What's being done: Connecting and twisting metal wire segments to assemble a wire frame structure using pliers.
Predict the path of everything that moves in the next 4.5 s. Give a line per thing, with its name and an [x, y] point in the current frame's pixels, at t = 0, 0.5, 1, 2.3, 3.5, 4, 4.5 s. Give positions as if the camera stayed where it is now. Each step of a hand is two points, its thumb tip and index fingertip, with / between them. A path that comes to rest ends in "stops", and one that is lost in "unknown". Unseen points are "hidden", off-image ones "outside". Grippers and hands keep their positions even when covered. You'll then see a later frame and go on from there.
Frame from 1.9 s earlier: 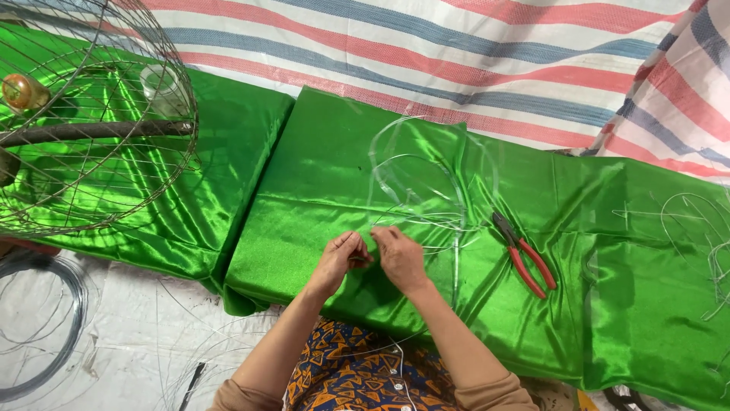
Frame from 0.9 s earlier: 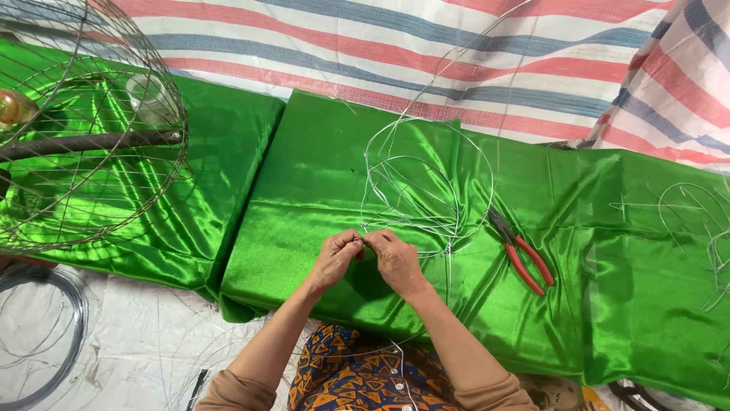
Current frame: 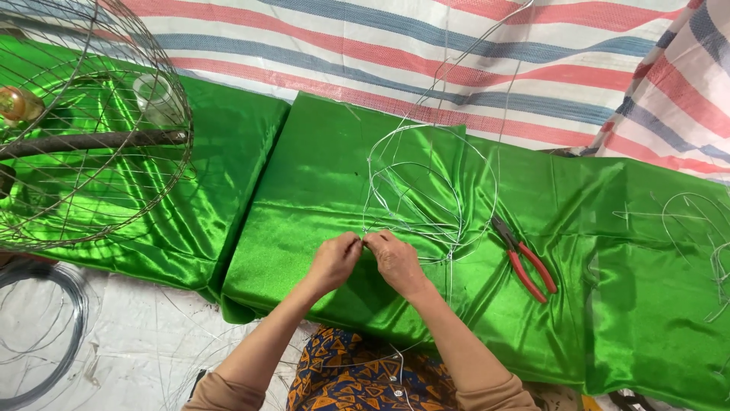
left hand: [360, 245]/[357, 249] [364, 243]/[360, 248] [359, 244]/[350, 254] [361, 251]/[352, 255] [390, 254]/[388, 249] [384, 236]/[391, 239] [378, 233]/[386, 236]
right hand: [370, 243]/[364, 245] [370, 244]/[365, 247] [370, 249]/[364, 252] [373, 250]/[369, 252] [448, 250]/[441, 253] [422, 275]/[418, 264] [423, 280]/[419, 272]

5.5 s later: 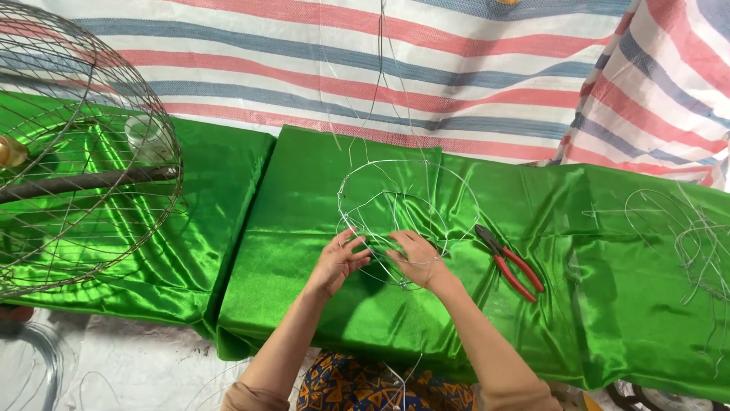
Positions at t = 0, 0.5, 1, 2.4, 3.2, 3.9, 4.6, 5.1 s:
round silver wire frame: [401, 224] [400, 223] [399, 233] [409, 237] [397, 239] [391, 229] [373, 230] [383, 227]
left hand: [355, 253]/[351, 226] [358, 237]/[365, 236] [366, 231]/[368, 230] [356, 212]/[361, 207] [351, 206]/[350, 208] [339, 203]/[345, 205] [328, 197]/[326, 212] [341, 202]/[338, 227]
right hand: [389, 252]/[388, 237] [380, 253]/[374, 239] [373, 263]/[368, 246] [368, 221]/[363, 220] [404, 249]/[402, 246] [433, 252]/[421, 252] [432, 225]/[427, 235] [435, 229]/[432, 238]

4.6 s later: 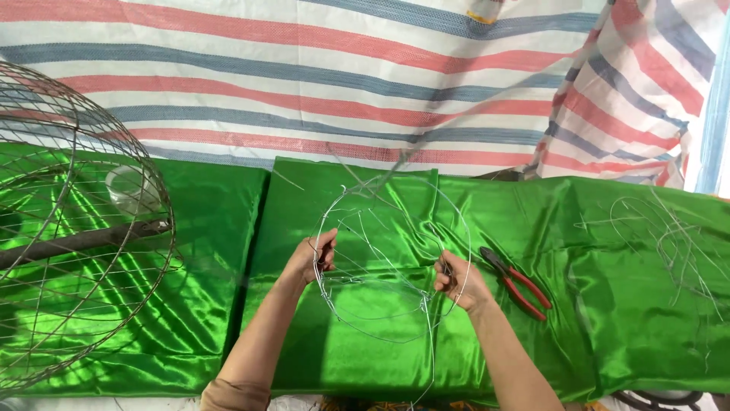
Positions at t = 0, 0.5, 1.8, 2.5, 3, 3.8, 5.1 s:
round silver wire frame: [386, 260] [396, 257] [405, 246] [405, 244] [411, 247] [416, 248] [425, 246]
left hand: [336, 230]/[334, 245] [350, 234]/[348, 260] [430, 328]/[428, 311] [401, 297]/[413, 286] [420, 313]/[413, 294] [427, 310]/[425, 298] [415, 303]/[422, 290]
right hand: [444, 251]/[440, 261] [448, 254]/[445, 263] [455, 368]/[440, 359] [453, 393]/[472, 385] [457, 367]/[462, 358] [435, 277]/[440, 289] [493, 331]/[479, 319]

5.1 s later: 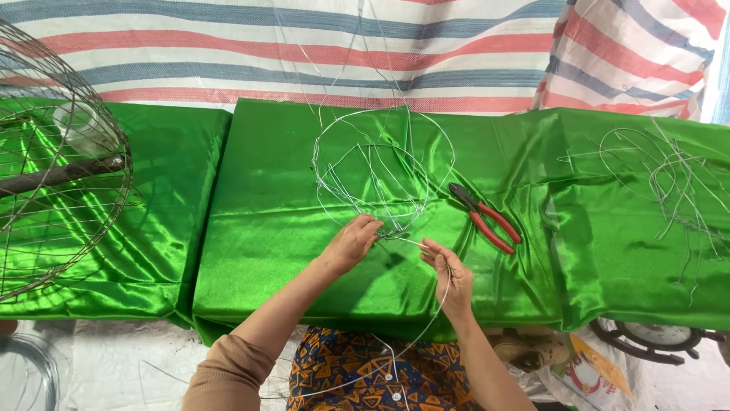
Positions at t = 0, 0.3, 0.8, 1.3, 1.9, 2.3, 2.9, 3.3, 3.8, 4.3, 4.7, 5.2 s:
round silver wire frame: [380, 177] [385, 175] [385, 174] [384, 174] [385, 172] [386, 168] [388, 168] [383, 160] [365, 147] [365, 143] [373, 147] [376, 151]
left hand: [377, 238]/[382, 225] [374, 232]/[373, 222] [378, 233]/[372, 231] [379, 231]/[372, 230] [377, 233]/[372, 230] [381, 233]/[376, 226] [384, 227]/[381, 226] [386, 214]/[383, 214] [379, 209]/[374, 198] [377, 205]/[371, 199] [376, 214]/[376, 209] [380, 220]/[379, 209]
right hand: [439, 255]/[428, 245] [446, 256]/[435, 244] [445, 257]/[434, 245] [446, 253]/[439, 242] [434, 244]/[427, 239] [445, 252]/[439, 248] [401, 242]/[401, 234] [399, 222]/[398, 217] [387, 205]/[384, 193] [382, 207]/[375, 192] [395, 220]/[385, 207] [400, 226]/[394, 210]

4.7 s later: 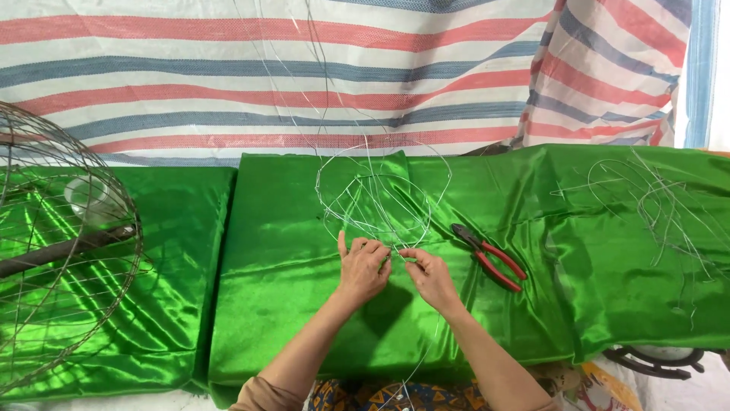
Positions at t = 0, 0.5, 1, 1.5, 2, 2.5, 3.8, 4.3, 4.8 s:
round silver wire frame: [379, 199] [381, 200] [384, 204] [388, 204] [388, 202] [400, 187] [447, 190] [438, 185] [441, 185]
left hand: [388, 262]/[387, 257] [390, 265]/[389, 255] [378, 263]/[376, 262] [369, 264]/[368, 261] [373, 244]/[380, 246] [388, 220]/[396, 219] [420, 220]/[411, 184] [417, 218]/[415, 192] [417, 219]/[416, 193]
right hand: [407, 268]/[397, 257] [412, 272]/[404, 257] [412, 272]/[400, 258] [413, 259]/[399, 249] [415, 247]/[396, 239] [424, 228]/[408, 217] [446, 227]/[438, 206] [440, 216]/[430, 198] [438, 222]/[431, 196]

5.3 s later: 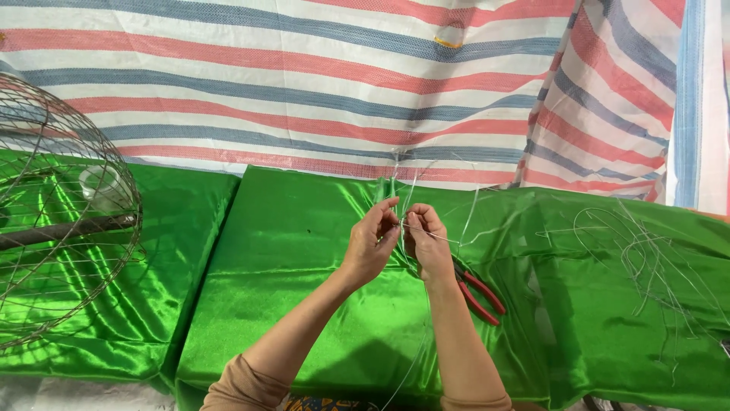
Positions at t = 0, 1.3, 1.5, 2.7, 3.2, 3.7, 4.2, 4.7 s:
round silver wire frame: [424, 208] [427, 210] [431, 210] [392, 217] [340, 246] [339, 252] stops
left hand: [397, 229]/[397, 201] [397, 236]/[398, 231] [398, 236]/[399, 234] [387, 252]/[394, 240] [291, 297]/[298, 291] [305, 313]/[302, 298] [318, 316]/[297, 297] [305, 310]/[295, 294]
right hand: [411, 214]/[408, 213] [410, 212]/[401, 222] [410, 212]/[402, 221] [388, 232]/[385, 218] [350, 312]/[331, 283] [347, 331]/[342, 302] [353, 334]/[349, 308] [378, 326]/[374, 302]

